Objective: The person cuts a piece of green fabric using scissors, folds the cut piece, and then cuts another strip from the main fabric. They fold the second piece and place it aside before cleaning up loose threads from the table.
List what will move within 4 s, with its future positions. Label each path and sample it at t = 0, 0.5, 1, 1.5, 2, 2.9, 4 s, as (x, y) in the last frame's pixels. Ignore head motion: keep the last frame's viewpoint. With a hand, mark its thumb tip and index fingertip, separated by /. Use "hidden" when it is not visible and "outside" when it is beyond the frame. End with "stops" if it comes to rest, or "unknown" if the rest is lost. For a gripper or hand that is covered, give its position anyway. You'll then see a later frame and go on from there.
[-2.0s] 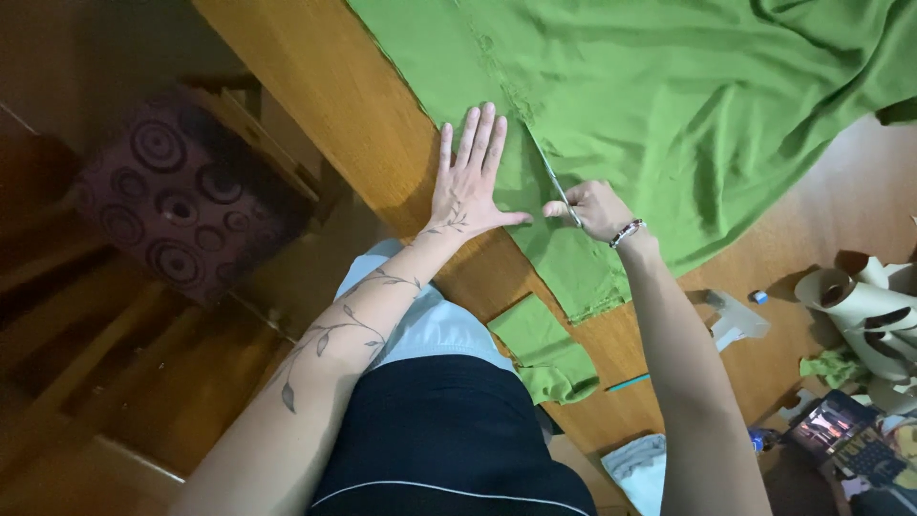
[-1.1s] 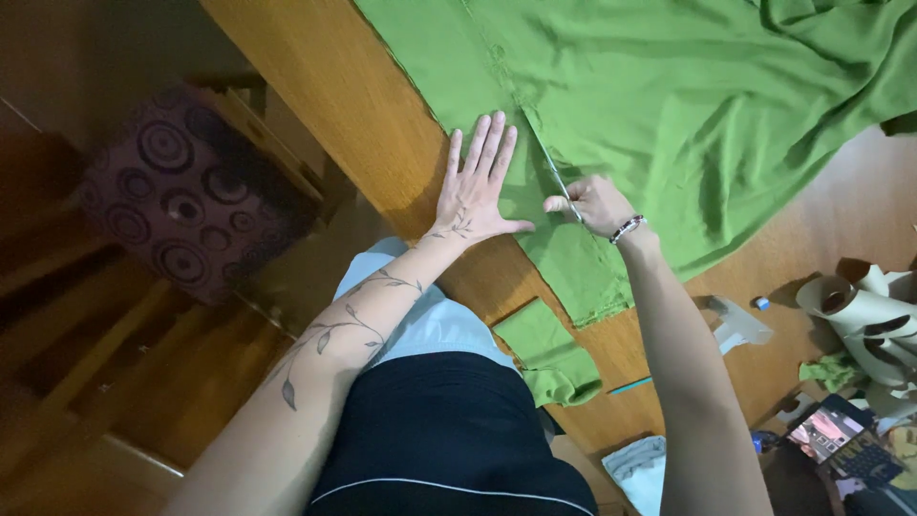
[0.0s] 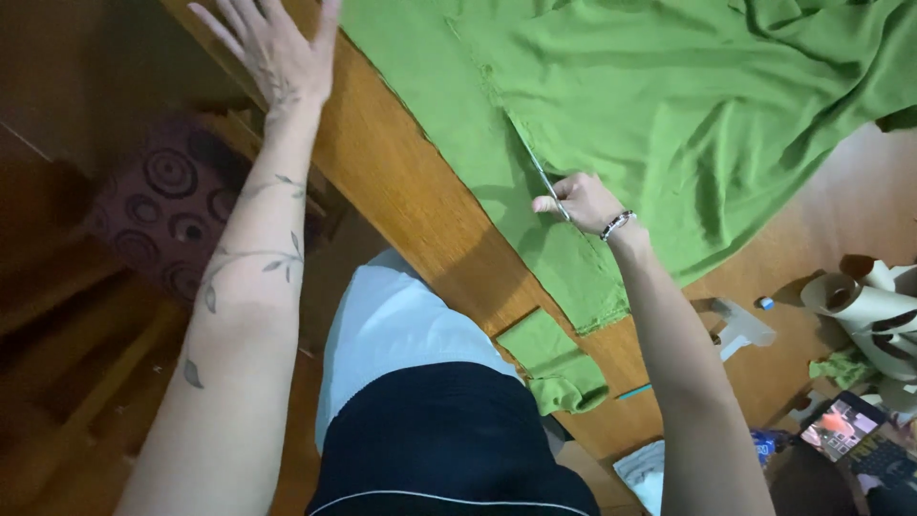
metal scissors: (543, 175) (539, 166) (534, 161) (531, 155) (524, 147) (519, 136) (509, 122)
right hand: (531, 206)/(568, 217) (528, 199)/(561, 212) (527, 195)/(563, 204) (520, 189)/(559, 200) (514, 177)/(553, 187) (505, 166)/(547, 175) (492, 149)/(535, 162)

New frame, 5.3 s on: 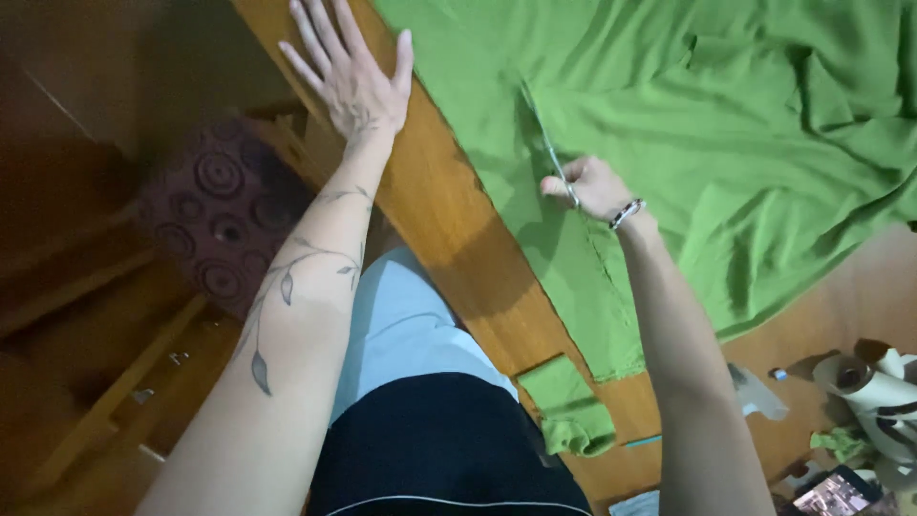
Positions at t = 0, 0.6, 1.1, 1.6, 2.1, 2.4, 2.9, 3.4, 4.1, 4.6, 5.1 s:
metal scissors: (552, 153) (544, 146) (537, 135) (531, 130) (527, 115) (520, 105) (520, 104) (519, 107) (509, 86) (509, 85) (497, 64)
left hand: (408, 27)/outside (399, 31)/outside (479, 62)/outside (477, 62)/outside (478, 68)/outside (476, 70)/outside (475, 69)/outside (476, 71)/outside stops
right hand: (539, 181)/(573, 198) (532, 183)/(570, 196) (529, 171)/(561, 186) (518, 164)/(559, 179) (515, 145)/(553, 164) (505, 133)/(549, 153) (503, 136)/(546, 157) (503, 140)/(540, 164) (492, 117)/(539, 138) (493, 118)/(535, 143) (480, 97)/(523, 124)

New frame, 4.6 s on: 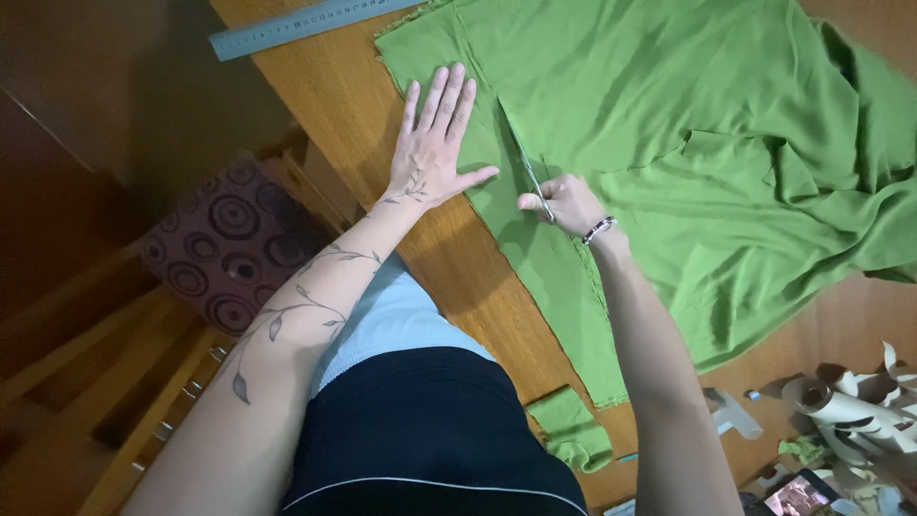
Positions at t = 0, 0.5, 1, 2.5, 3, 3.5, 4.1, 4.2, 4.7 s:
metal scissors: (530, 171) (521, 156) (520, 155) (498, 120) (495, 117) (485, 100) (485, 99) (484, 98) (478, 85)
left hand: (502, 169)/(471, 81) (501, 171)/(470, 82) (500, 150)/(461, 56) (481, 140)/(446, 43) (480, 140)/(445, 42) (484, 137)/(443, 41) (481, 131)/(443, 41) (481, 132)/(443, 41) (480, 140)/(443, 43)
right hand: (517, 201)/(551, 218) (508, 187)/(542, 204) (506, 184)/(543, 201) (482, 148)/(518, 173) (480, 150)/(519, 174) (470, 131)/(509, 158) (466, 132)/(504, 156) (467, 132)/(503, 156) (460, 114)/(499, 145)

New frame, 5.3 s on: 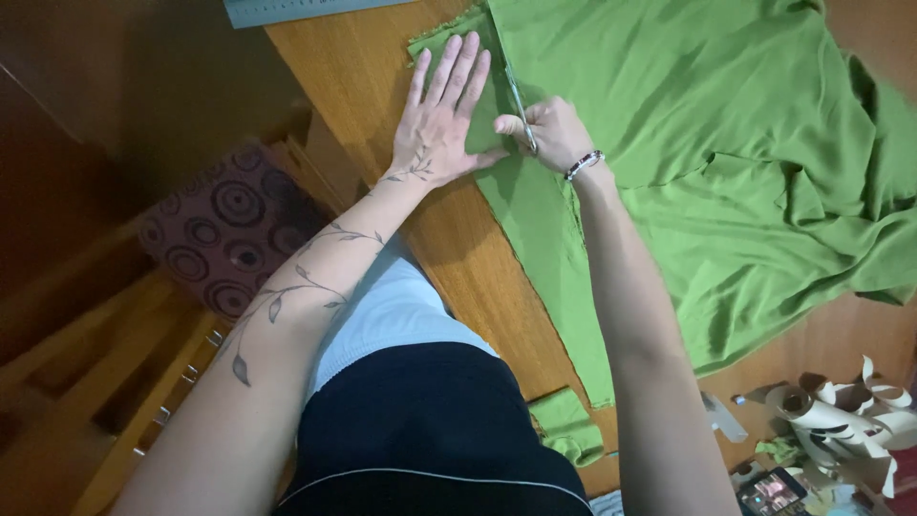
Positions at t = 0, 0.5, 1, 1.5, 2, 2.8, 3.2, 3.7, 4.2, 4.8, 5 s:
metal scissors: (514, 92) (528, 103) (652, 125) (636, 139) stops
newly cut green fabric strip: (533, 219) (535, 225) (530, 222) (541, 237) (536, 263) (581, 334) (572, 320) (605, 370) (602, 360) (607, 373) (607, 373)
second green fabric strip: (567, 427) (567, 427) (567, 427) (567, 427) (567, 427) (567, 427) (567, 427) (567, 427) (563, 418) (561, 407) (559, 385)
left hand: (517, 152)/(485, 53) (508, 159)/(480, 59) (464, 124)/(434, 51) (448, 111)/(444, 92) (461, 141)/(446, 102) (531, 296)/(546, 262) (556, 293)/(551, 274) (595, 368)/(605, 337) (579, 350)/(610, 340) (563, 407)/(560, 402) (573, 384)/(573, 389)
right hand: (492, 122)/(530, 149) (516, 131)/(536, 160) (615, 151)/(634, 163) (619, 182)/(639, 172) (633, 233)/(645, 221) (600, 376)/(628, 384) (608, 409)/(623, 413) (599, 427)/(608, 430) (582, 458)/(602, 481) (574, 449)/(594, 463) (574, 448)/(583, 446)

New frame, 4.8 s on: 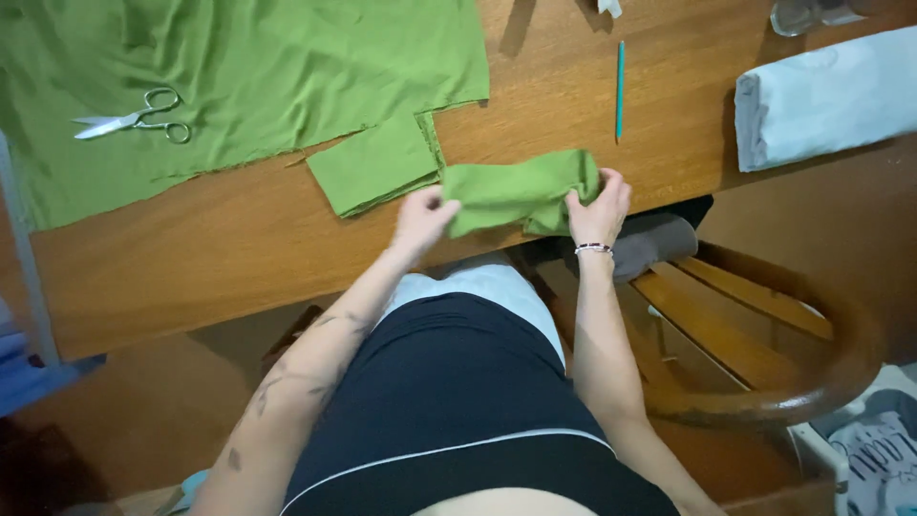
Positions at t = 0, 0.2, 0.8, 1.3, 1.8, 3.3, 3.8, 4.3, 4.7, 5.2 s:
second green fabric strip: (521, 193) (469, 196) (398, 227) (422, 214) (441, 210) (480, 195) (495, 197) (494, 195) (499, 191) (502, 166)
left hand: (459, 209)/(454, 210) (376, 207)/(365, 214) (241, 277)/(229, 246) (335, 250)/(306, 235) (287, 240)/(275, 243) (398, 235)/(385, 236) (405, 236)/(388, 237) (406, 233)/(398, 235) (427, 224)/(403, 208) (527, 194)/(488, 139)
right hand: (570, 195)/(600, 171) (578, 192)/(577, 180) (534, 205)/(528, 166) (570, 180)/(589, 144) (613, 153)/(621, 131) (536, 163)/(556, 148) (603, 151)/(578, 148) (566, 153)/(574, 144) (605, 152)/(606, 152) (636, 147)/(600, 149)

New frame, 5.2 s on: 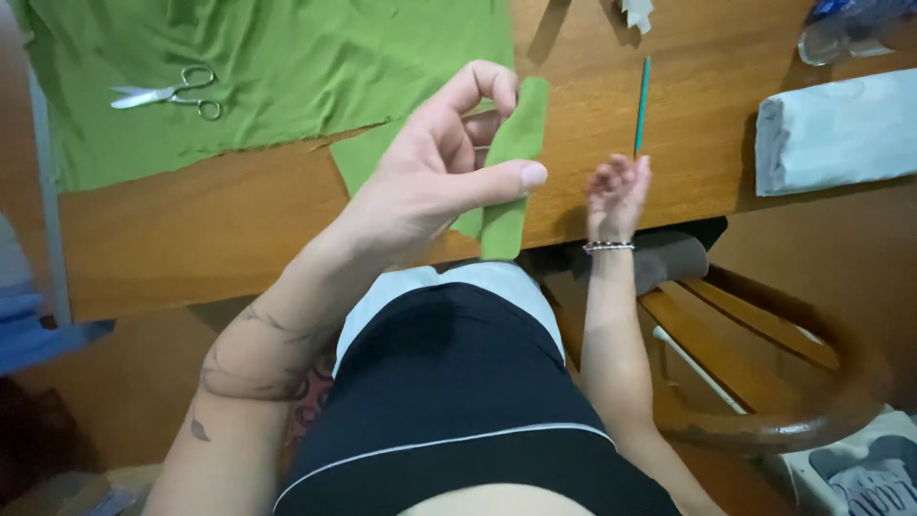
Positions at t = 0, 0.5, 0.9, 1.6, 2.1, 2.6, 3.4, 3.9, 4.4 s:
newly cut green fabric strip: (364, 155) (364, 155) (364, 155) (364, 155) (398, 176) (398, 171) (518, 197) (745, 100) (708, 115)
second green fabric strip: (513, 158) (339, 192) (400, 207) (420, 235) (401, 165) (400, 165) (520, 192) (746, 97) (708, 113)
left hand: (534, 177)/(500, 122) (225, 203)/(222, 114) (343, 216)/(304, 194) (367, 204)/(352, 165) (372, 180)/(366, 172) (361, 184)/(337, 175) (412, 215)/(405, 206) (392, 214)/(388, 209) (382, 222)/(379, 218)
right hand: (647, 161)/(611, 160) (509, 157)/(453, 152) (445, 195)/(442, 193) (400, 229)/(405, 229) (424, 154)/(429, 147) (439, 149)/(457, 125) (513, 195)/(529, 175) (742, 131)/(788, 149) (627, 167)/(650, 164)

